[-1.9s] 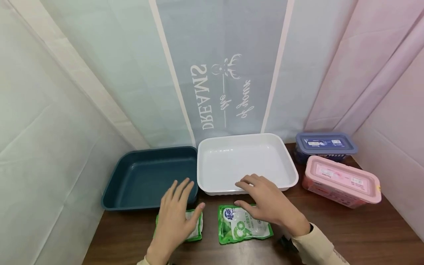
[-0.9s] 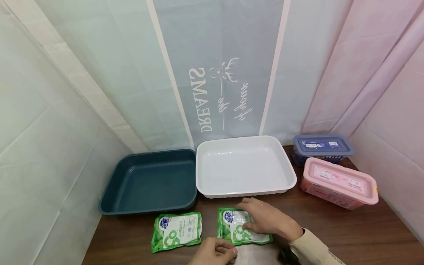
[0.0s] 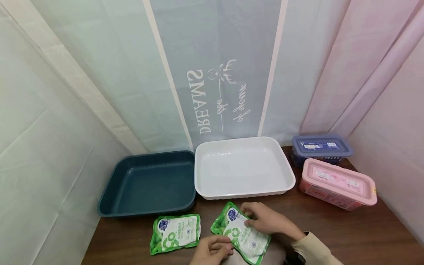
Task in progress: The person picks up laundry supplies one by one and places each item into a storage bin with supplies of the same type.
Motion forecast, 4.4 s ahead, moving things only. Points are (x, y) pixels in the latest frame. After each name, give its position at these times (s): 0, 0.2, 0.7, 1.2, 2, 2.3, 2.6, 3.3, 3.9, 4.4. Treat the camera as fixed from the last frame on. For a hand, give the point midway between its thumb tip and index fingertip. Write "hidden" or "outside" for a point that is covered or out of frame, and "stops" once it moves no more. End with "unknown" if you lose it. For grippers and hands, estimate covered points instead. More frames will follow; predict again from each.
green and white detergent pouch: (241, 233) (240, 232) (232, 234) (219, 230) (184, 203) (173, 195) (163, 186) (146, 176) (139, 181) (143, 185)
left hand: (234, 247) (231, 246) (218, 241) (212, 230) (179, 204) (168, 195) (155, 188) (136, 178) (129, 183) (132, 186)
right hand: (245, 224) (245, 224) (239, 227) (227, 220) (195, 200) (184, 192) (173, 185) (156, 177) (150, 183) (152, 187)

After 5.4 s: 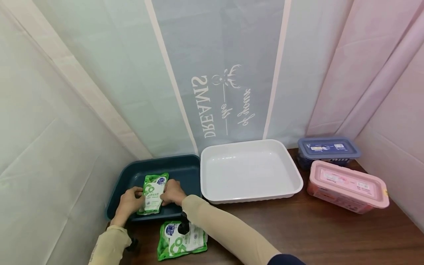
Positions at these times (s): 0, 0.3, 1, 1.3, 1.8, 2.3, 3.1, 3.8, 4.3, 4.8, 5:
green and white detergent pouch: (182, 239) (182, 239) (182, 239) (182, 239) (182, 240) (188, 246) (191, 251) (188, 252) (181, 242) (175, 224) (173, 216)
left hand: (143, 195) (143, 193) (146, 195) (155, 213) (180, 244) (186, 249) (183, 250) (175, 250) (169, 246) (169, 232) (167, 222)
right hand: (166, 200) (163, 201) (160, 204) (170, 227) (183, 243) (191, 240) (199, 245) (192, 244) (188, 235) (185, 217) (183, 209)

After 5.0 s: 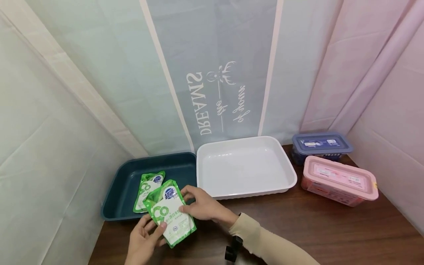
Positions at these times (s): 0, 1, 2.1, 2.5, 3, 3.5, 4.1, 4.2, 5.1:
green and white detergent pouch: (170, 213) (166, 184) (174, 186) (175, 187) stops
left hand: (164, 219) (157, 187) (168, 190) (169, 193) (172, 192) (175, 182) (212, 176) (221, 176) (278, 180)
right hand: (180, 206) (177, 182) (181, 194) (181, 193) (180, 196) (199, 196) (264, 183) (277, 181) (377, 178)

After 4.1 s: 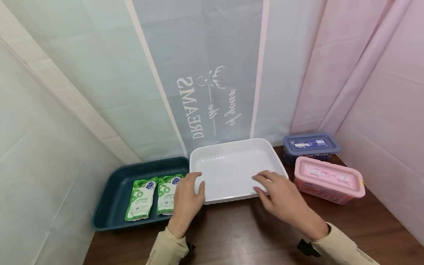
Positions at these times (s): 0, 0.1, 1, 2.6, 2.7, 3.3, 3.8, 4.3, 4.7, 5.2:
pink laundry pod box: (329, 180) (329, 180) (329, 180) (326, 203) (326, 205) (312, 212) (295, 217) (274, 221) (265, 224) (257, 224)
left hand: (205, 179) (214, 179) (270, 181) (300, 199) (298, 200) (284, 209) (268, 215) (249, 220) (239, 224) (230, 223)
right hand: (256, 185) (269, 182) (363, 176) unknown

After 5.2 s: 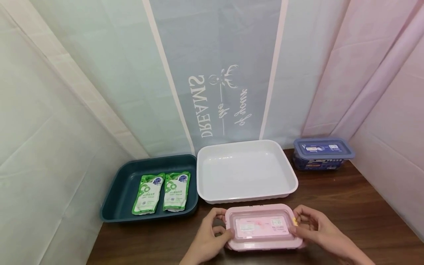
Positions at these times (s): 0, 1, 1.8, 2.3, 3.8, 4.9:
pink laundry pod box: (264, 227) (249, 190) (243, 157) (239, 150) (236, 154) (237, 155)
left hand: (236, 225) (222, 187) (218, 150) (219, 148) (219, 153) (240, 164)
right hand: (297, 229) (284, 188) (273, 151) (265, 143) (261, 148) (323, 151)

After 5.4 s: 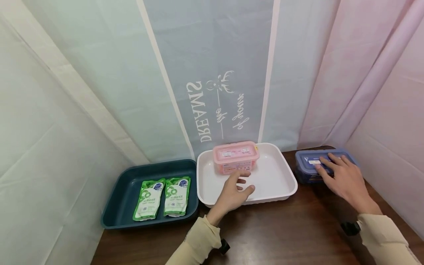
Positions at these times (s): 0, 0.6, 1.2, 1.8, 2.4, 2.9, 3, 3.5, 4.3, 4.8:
blue laundry pod box: (325, 166) (333, 180) (338, 193) (333, 206) (325, 216) (312, 219) (310, 221) (290, 225) (264, 220) (251, 196)
left hand: (257, 182) (286, 199) (309, 215) (306, 210) (299, 219) (285, 223) (282, 224) (262, 229) (235, 222) (221, 198)
right hand: (326, 164) (333, 178) (336, 194) (329, 208) (327, 218) (347, 211) (343, 211) (323, 223) (297, 216) (286, 194)

